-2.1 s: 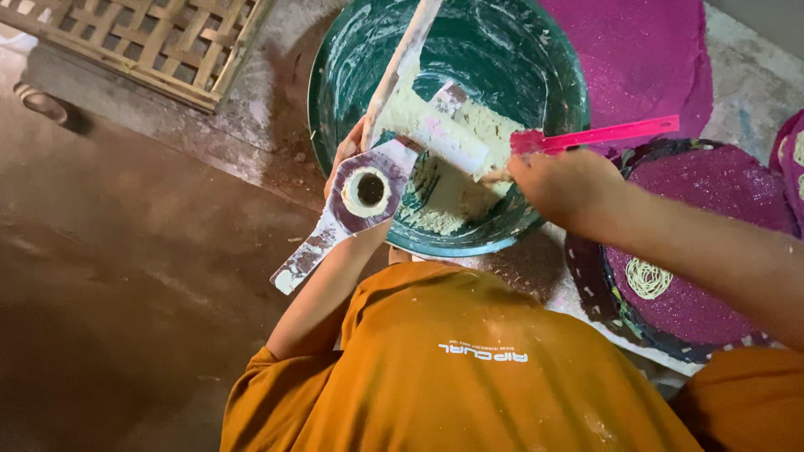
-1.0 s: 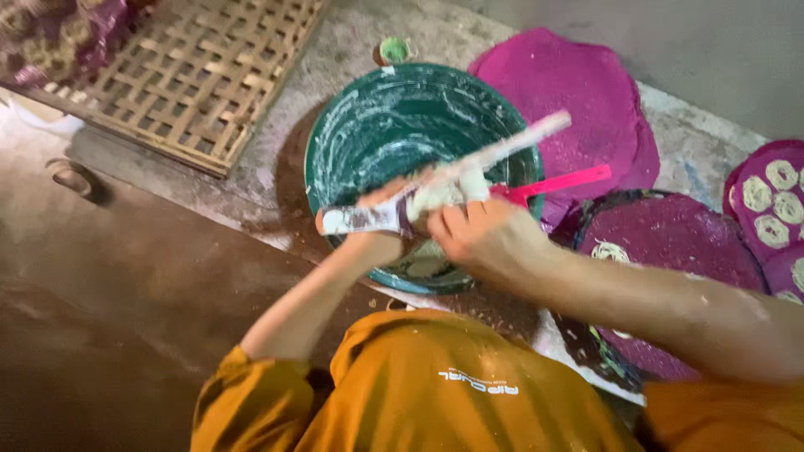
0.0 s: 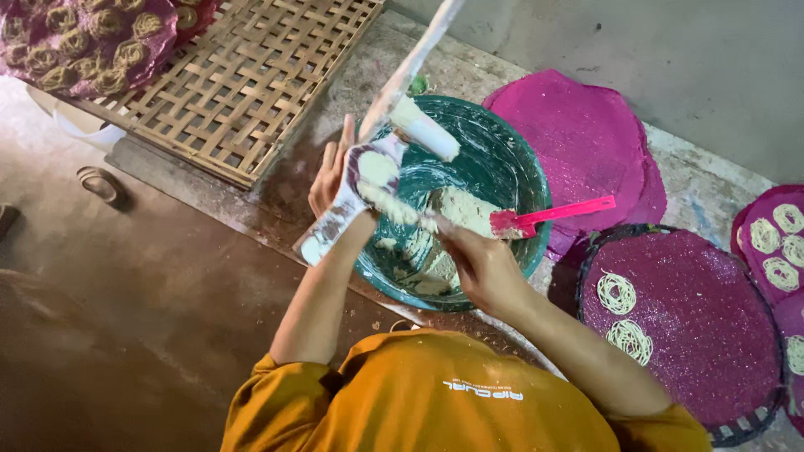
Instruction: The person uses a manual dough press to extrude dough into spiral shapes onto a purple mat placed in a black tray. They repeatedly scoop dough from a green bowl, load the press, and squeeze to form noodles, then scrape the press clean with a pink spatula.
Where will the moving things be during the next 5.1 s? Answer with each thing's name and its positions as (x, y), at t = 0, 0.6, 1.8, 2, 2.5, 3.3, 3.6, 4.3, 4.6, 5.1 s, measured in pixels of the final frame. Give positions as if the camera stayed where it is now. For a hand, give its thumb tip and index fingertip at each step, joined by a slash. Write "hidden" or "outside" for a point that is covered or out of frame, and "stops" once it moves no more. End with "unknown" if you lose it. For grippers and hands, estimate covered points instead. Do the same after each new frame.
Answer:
wooden dough press: (373, 166) (349, 139) (656, 359) (677, 386) (734, 408) (689, 353) (639, 311) (666, 309) (656, 299) (679, 308)
flat wooden dough scoop: (408, 213) (432, 235) (464, 256) stops
round black tray lined with mats: (681, 329) (681, 329) (681, 329) (681, 329) (630, 315) (676, 318) stops
left hand: (383, 164)/(348, 120) (371, 153)/(360, 127) (634, 395)/(648, 370) (634, 298)/(684, 286) (542, 251)/(545, 235) (639, 254)/(671, 242) (593, 216)/(618, 214) (610, 212)/(630, 213) (610, 224)/(629, 258) (563, 288)/(575, 261)
right hand: (450, 248)/(436, 216) (470, 256)/(457, 233) (687, 449)/(636, 377) outside/(653, 402) outside/(661, 395) (749, 411)/(653, 405) (662, 375)/(655, 414) (695, 359)/(674, 380) (689, 349)/(661, 366) (710, 354)/(667, 357)

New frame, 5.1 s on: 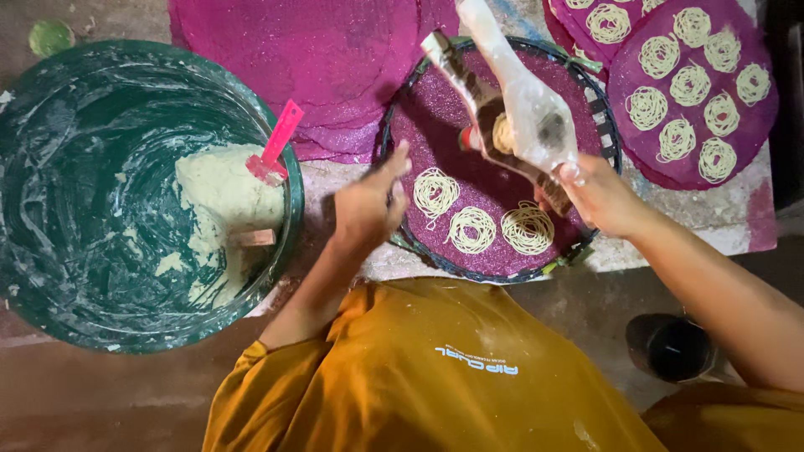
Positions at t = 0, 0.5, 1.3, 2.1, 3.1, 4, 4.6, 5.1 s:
wooden dough press: (525, 123) (468, 99) (478, 78) (528, 90) (513, 140) (569, 116) (578, 150) (576, 152)
left hand: (401, 179)/(402, 140) (341, 11)/(367, 18) outside (414, 104)/(414, 74) (413, 30)/(442, 66) (466, 146)/(471, 107) (513, 57)/(516, 87) (509, 60)/(508, 87)
right hand: (562, 160)/(536, 177) (515, 128)/(517, 166) (524, 104)/(524, 134) (557, 134)/(545, 166) (551, 165)/(555, 204) (596, 150)/(588, 169) (616, 179)/(607, 194) (616, 175)/(606, 175)

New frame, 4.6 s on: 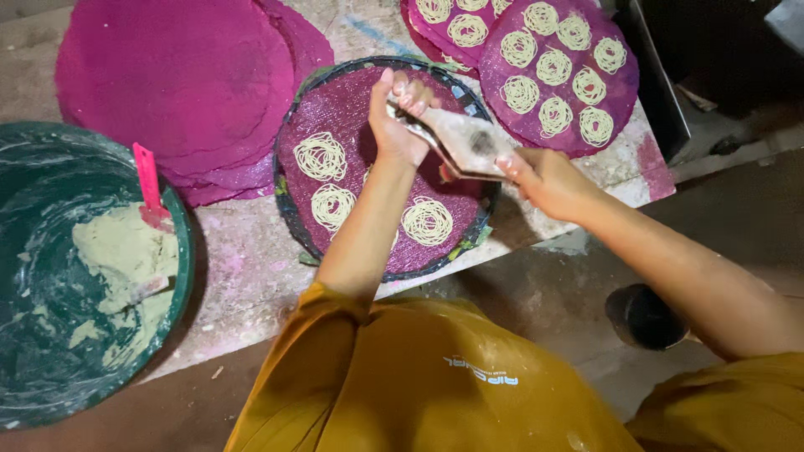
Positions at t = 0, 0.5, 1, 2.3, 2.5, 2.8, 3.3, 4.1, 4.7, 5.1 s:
wooden dough press: (467, 142) (470, 144) (488, 118) (307, 381) (145, 334) (128, 273) (66, 354) (87, 346) (76, 321) (132, 284)
flat wooden dough scoop: (144, 291) (144, 291) (144, 291) (144, 291) (144, 291) (144, 291) (191, 283) (235, 275) (143, 250) (104, 308)
left hand: (385, 73)/(396, 98) (386, 76)/(393, 100) (407, 84)/(463, 109) (286, 332)/(280, 330) (141, 363)/(148, 333) (152, 330)/(174, 314) (88, 323)/(31, 323) (85, 319)/(39, 311) (99, 306)/(16, 274) (155, 292)/(126, 268)
right hand: (506, 159)/(510, 176) (508, 157)/(508, 160) (525, 139)/(532, 162) (334, 386)/(358, 346) (304, 318)/(301, 278) (97, 159)/(51, 172) (222, 239)/(218, 237) (275, 268)/(262, 267) (164, 239)/(181, 231) (165, 281)/(147, 282)

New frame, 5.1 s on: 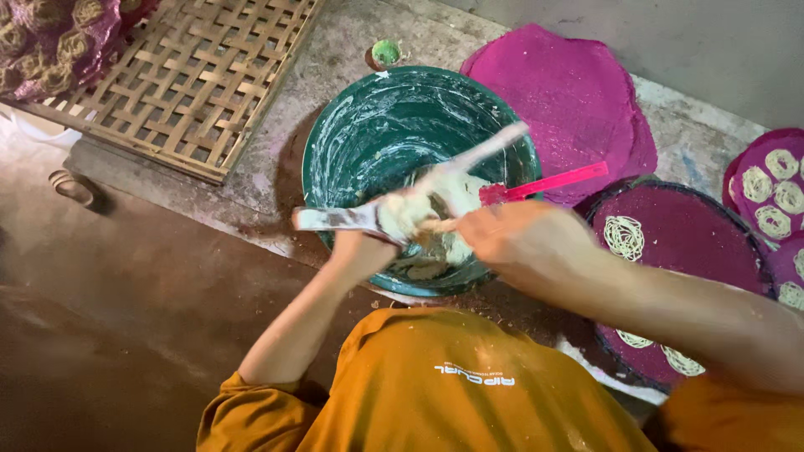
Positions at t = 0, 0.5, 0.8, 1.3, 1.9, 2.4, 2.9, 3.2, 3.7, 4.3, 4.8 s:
wooden dough press: (400, 211) (380, 187) (403, 196) (406, 196) (393, 187) (354, 156) (360, 142) (354, 132) (609, 316) (699, 341) (754, 394)
flat wooden dough scoop: (437, 226) (441, 197) (419, 209) (411, 216) (408, 201) (398, 183) (408, 189) (445, 221) (454, 220) stops
round black tray lined with mats: (672, 279) (672, 279) (672, 279) (672, 279) (672, 279) (672, 279) (672, 279) (672, 279) (672, 279) (659, 282) (606, 271)
left hand: (409, 228)/(404, 198) (392, 209)/(389, 171) (422, 229)/(422, 186) (424, 214)/(433, 167) (417, 202)/(414, 151) (365, 151)/(336, 107) (368, 144)/(329, 89) (377, 169)/(365, 140) (552, 341)/(560, 302) (648, 345)/(674, 324) (586, 181)/(581, 183)
right hand: (495, 242)/(484, 233) (516, 219)/(500, 207) (467, 214)/(461, 208) (456, 222)/(453, 207) (457, 207)/(446, 193) (424, 203)/(407, 174) (443, 205)/(426, 182) (468, 215)/(452, 184) (690, 366)/(702, 300) (735, 451)/(653, 361) outside/(703, 393)

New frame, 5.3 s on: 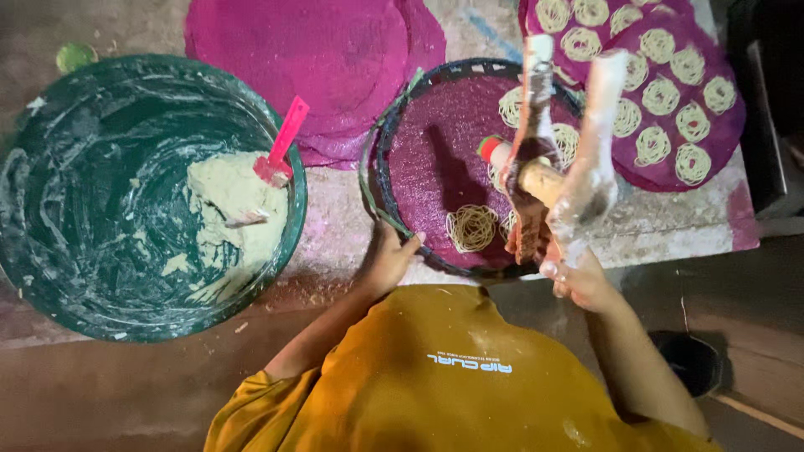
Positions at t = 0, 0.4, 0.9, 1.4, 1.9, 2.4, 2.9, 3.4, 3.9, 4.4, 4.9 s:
wooden dough press: (553, 182) (478, 230) (468, 163) (464, 159) (480, 143) (516, 131) (510, 127) (490, 114) (502, 107) (537, 93) (522, 90)
left hand: (418, 232)/(392, 212) (364, 133)/(429, 103) (357, 98)/(384, 88) (358, 85)/(381, 85) (394, 79)/(436, 93) (398, 191)/(408, 156) (409, 35)/(428, 52) (397, 26)/(414, 43) (412, 36)/(444, 33) (439, 155)/(439, 110) (422, 3)/(453, 23)
right hand: (540, 259)/(539, 224) (546, 245)/(485, 271) (518, 197)/(510, 230) (511, 191)/(508, 234) (525, 171)/(514, 199) (551, 166)/(526, 180) (551, 158)/(545, 200) (531, 146)/(530, 177) (540, 136)/(543, 167) (561, 127)/(550, 147) (560, 114)/(555, 168)

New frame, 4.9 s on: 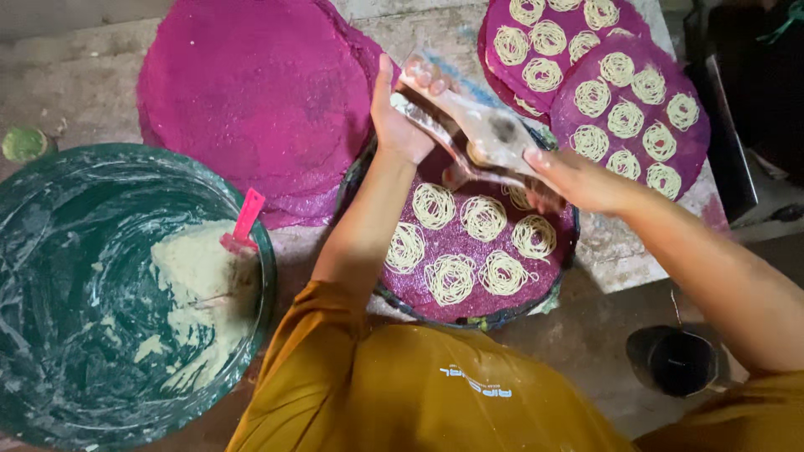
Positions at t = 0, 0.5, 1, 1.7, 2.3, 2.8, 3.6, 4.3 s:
wooden dough press: (487, 132) (471, 109) (474, 97) (505, 87) (407, 147) (416, 132) (449, 86) (644, 186)
left hand: (378, 56)/(411, 74) (373, 44)/(400, 60) (378, 36)/(406, 39) (407, 112)/(408, 79) (316, 92)/(335, 115) (326, 78)/(337, 102) (380, 144)/(361, 106) (324, 197)/(314, 169)
right hand: (529, 151)/(530, 200) (508, 125)/(515, 151) (516, 115)/(525, 142) (538, 123)/(526, 144) (447, 157)/(461, 176) (457, 138)/(470, 151) (479, 112)/(478, 136) (637, 245)/(593, 246)

